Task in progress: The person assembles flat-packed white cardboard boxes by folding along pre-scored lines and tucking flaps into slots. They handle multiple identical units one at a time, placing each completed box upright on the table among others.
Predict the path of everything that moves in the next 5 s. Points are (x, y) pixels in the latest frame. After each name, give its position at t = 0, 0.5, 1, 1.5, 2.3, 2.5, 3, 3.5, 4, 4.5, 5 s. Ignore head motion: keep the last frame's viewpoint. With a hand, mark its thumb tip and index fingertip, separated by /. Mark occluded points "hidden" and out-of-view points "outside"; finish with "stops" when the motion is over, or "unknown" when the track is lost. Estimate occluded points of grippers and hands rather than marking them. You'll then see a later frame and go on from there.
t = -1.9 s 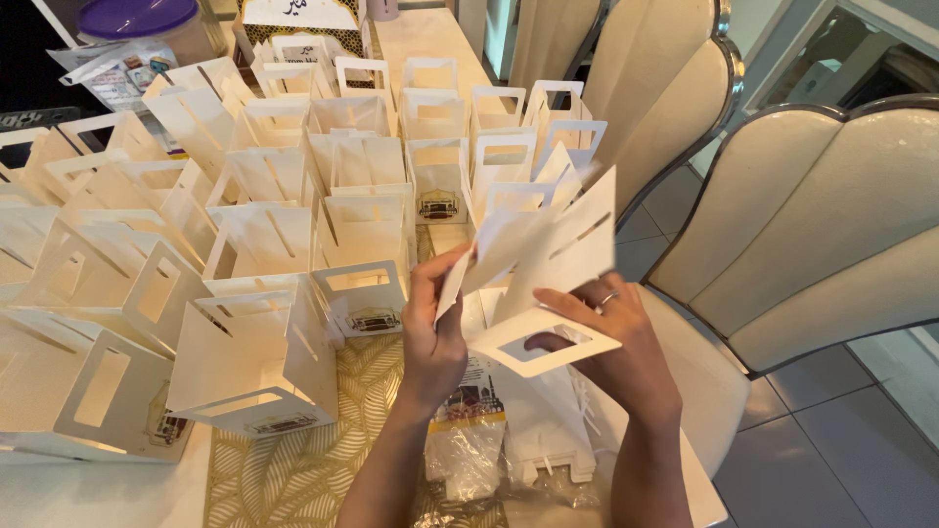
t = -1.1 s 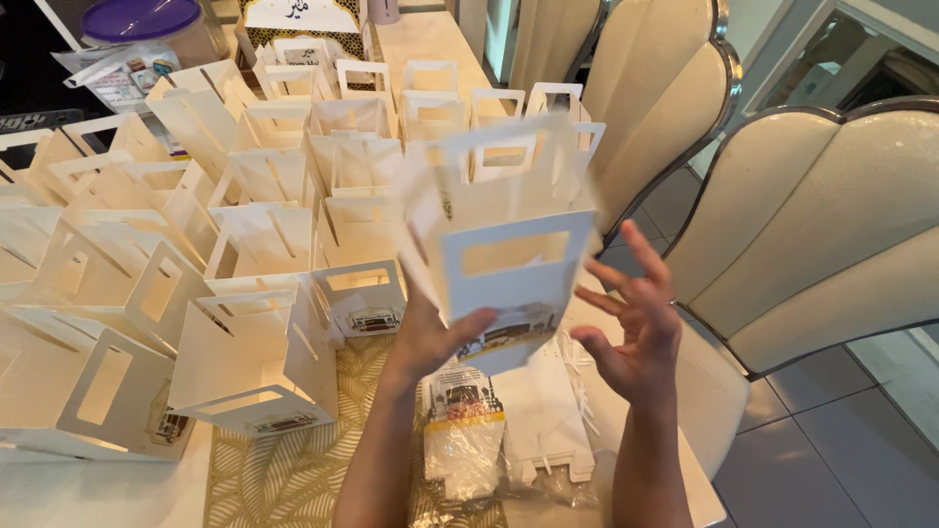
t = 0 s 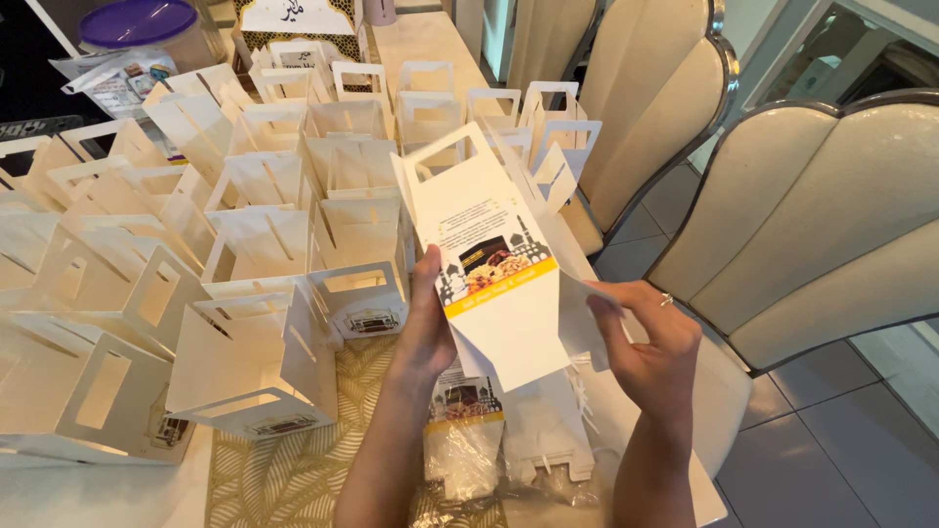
white cardboard gift box: (491, 257) (548, 283) (564, 344) (553, 287) (541, 300) (544, 289) (545, 282) (539, 276) (543, 270) (540, 269) (521, 265)
left hand: (429, 250)/(482, 238) (531, 387)/(488, 263) (531, 390)/(495, 331) (533, 363)/(472, 249) (538, 377)/(477, 265) (537, 370)/(471, 256) (534, 369)/(478, 263) (523, 349)/(449, 239) (535, 363)/(457, 248) (523, 358)/(437, 242) (502, 357)/(409, 235)
right hand: (593, 301)/(597, 287) (671, 304)/(667, 291) (711, 359)/(697, 347) (745, 330)/(751, 273) (588, 308)/(588, 311) (574, 291)/(589, 294) (559, 298)/(585, 283) (534, 331)/(537, 320) (532, 350)/(528, 347) (556, 336)/(558, 329) (565, 334)/(561, 328)

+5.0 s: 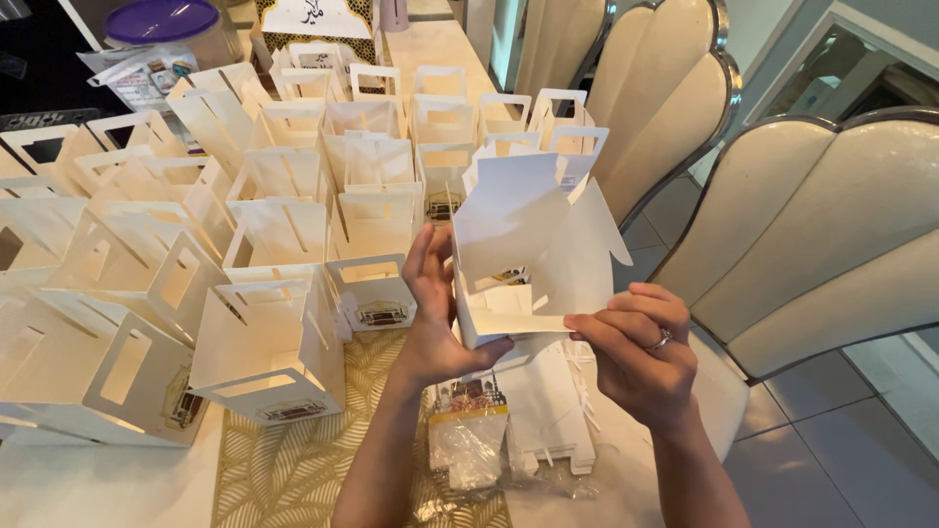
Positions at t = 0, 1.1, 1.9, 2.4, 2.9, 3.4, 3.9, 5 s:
white cardboard gift box: (531, 257) (540, 265) (554, 276) (560, 271) (563, 277) (569, 287) (541, 289) (535, 282)
left hand: (511, 345)/(426, 225) (564, 329)/(550, 316) (535, 364)/(531, 293) (541, 355)/(530, 279) (547, 363)/(544, 288) (535, 380)/(524, 304) (532, 373)/(532, 308) (533, 358)/(546, 309)
right hand: (572, 324)/(569, 317) (540, 318)/(559, 233) (589, 298)/(617, 277) (568, 320)/(579, 322) (555, 326)/(554, 336) (611, 327)/(606, 344) (612, 310)/(602, 301) (603, 297)/(607, 289)

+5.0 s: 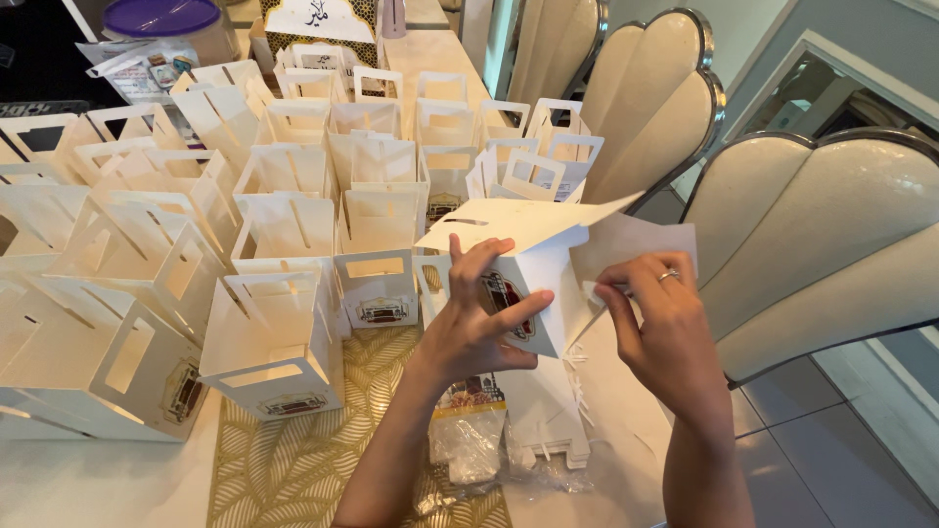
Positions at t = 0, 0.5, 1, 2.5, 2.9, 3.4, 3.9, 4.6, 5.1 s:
white cardboard gift box: (536, 276) (555, 289) (540, 350) (557, 347) (568, 366) (519, 348) (511, 354) stops
left hand: (530, 352)/(546, 300) (526, 377)/(538, 298) (473, 345)/(508, 283) (495, 420)/(537, 323) (477, 412)/(514, 317) (461, 264)/(500, 248) (455, 293)/(495, 275) (447, 306)/(494, 260) (445, 317)/(489, 262)
right hand: (600, 290)/(605, 282) (656, 294)/(659, 282) (645, 276)/(627, 248) (587, 325)/(581, 290) (634, 331)/(605, 315) (580, 329)/(598, 264) (540, 338)/(547, 315) (565, 343)/(584, 332) (555, 345)/(570, 340)

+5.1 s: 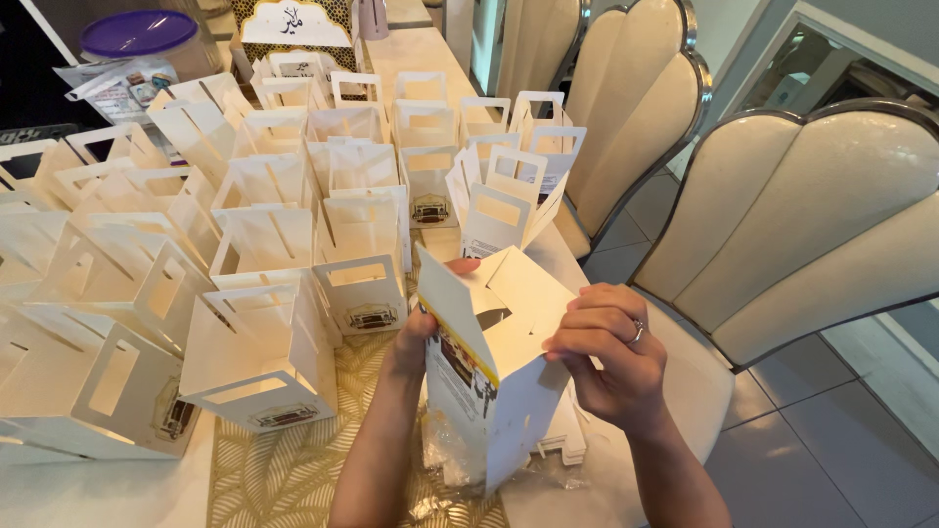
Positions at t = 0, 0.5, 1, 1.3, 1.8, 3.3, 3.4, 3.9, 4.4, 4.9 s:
white cardboard gift box: (496, 359) (494, 357) (517, 308) (516, 308) (521, 309) (511, 301) (512, 304) (511, 312) (517, 313) (516, 305)
left hand: (427, 323)/(472, 264) (417, 345)/(462, 272) (502, 387)/(515, 306) (503, 383)/(514, 306) (507, 387)/(511, 306) (512, 333)/(475, 253) (518, 340)/(480, 258) (509, 334)/(486, 272) (492, 320)/(478, 274) (525, 342)/(491, 278)
right hand: (536, 347)/(549, 342) (571, 329)/(579, 331) (559, 330)/(563, 305) (563, 315)/(563, 291) (565, 305)/(567, 298) (529, 314)/(531, 303) (523, 319)/(524, 307) (542, 313)/(555, 309) (574, 313)/(593, 291) (550, 318)/(561, 298)

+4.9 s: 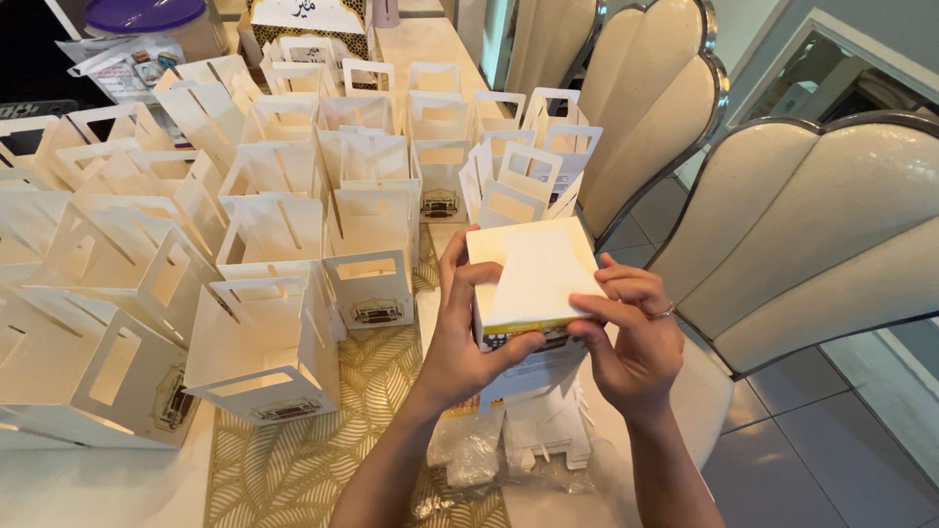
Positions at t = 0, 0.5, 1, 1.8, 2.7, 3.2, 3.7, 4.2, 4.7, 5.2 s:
white cardboard gift box: (533, 305) (530, 301) (538, 300) (541, 310) (558, 322) (555, 325) (554, 321) (553, 318) stops
left hand: (540, 343)/(507, 276) (546, 343)/(515, 271) (545, 357)/(522, 268) (531, 342)/(507, 275) (542, 397)/(547, 297) (529, 394)/(565, 313) (533, 394)/(561, 306) (533, 393)/(558, 301) (543, 393)/(567, 305) (536, 388)/(559, 296)
right hand: (567, 320)/(579, 300) (560, 317)/(568, 320) (541, 330)/(546, 336) (586, 321)/(607, 321) (598, 301)/(596, 283) (581, 311)/(581, 299) (582, 302)/(589, 294) (581, 303)/(586, 289) (583, 302)/(592, 296) (614, 300)/(623, 291)

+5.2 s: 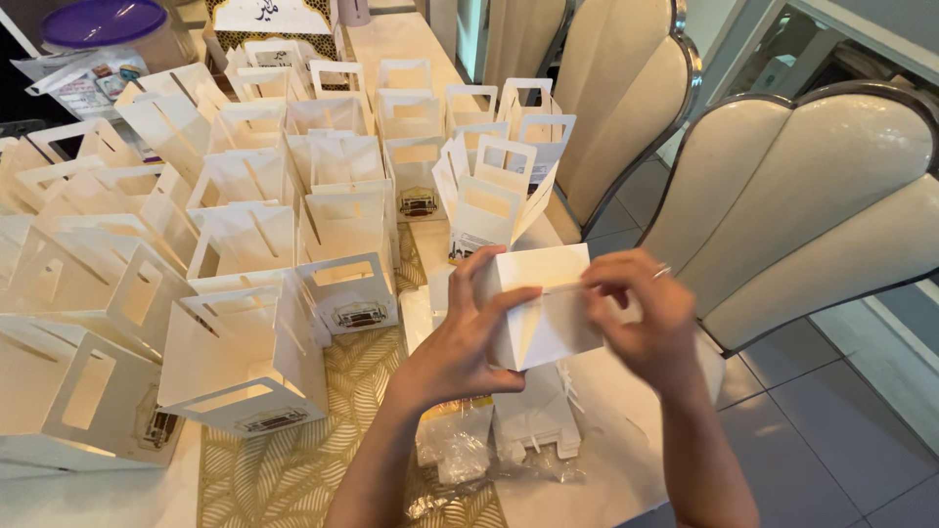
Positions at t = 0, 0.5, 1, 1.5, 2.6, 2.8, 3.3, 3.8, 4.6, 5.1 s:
white cardboard gift box: (531, 305) (526, 306) (495, 302) (512, 308) (506, 283) (517, 286) (509, 271) (510, 268) stops
left hand: (521, 382)/(537, 289) (522, 384)/(537, 294) (520, 384)/(549, 306) (523, 385)/(548, 300) (501, 362)/(470, 256) (505, 367)/(482, 261) (513, 354)/(515, 281) (520, 350)/(521, 290) (521, 359)/(531, 300) (525, 362)/(540, 310)
right hand: (591, 290)/(599, 280) (552, 300)/(556, 290) (562, 303)/(570, 293) (560, 305)/(571, 296) (587, 288)/(588, 289) (569, 330)/(560, 315) (587, 304)/(579, 307) (577, 305)/(592, 278) (572, 307)/(584, 296) (567, 306)/(579, 299)

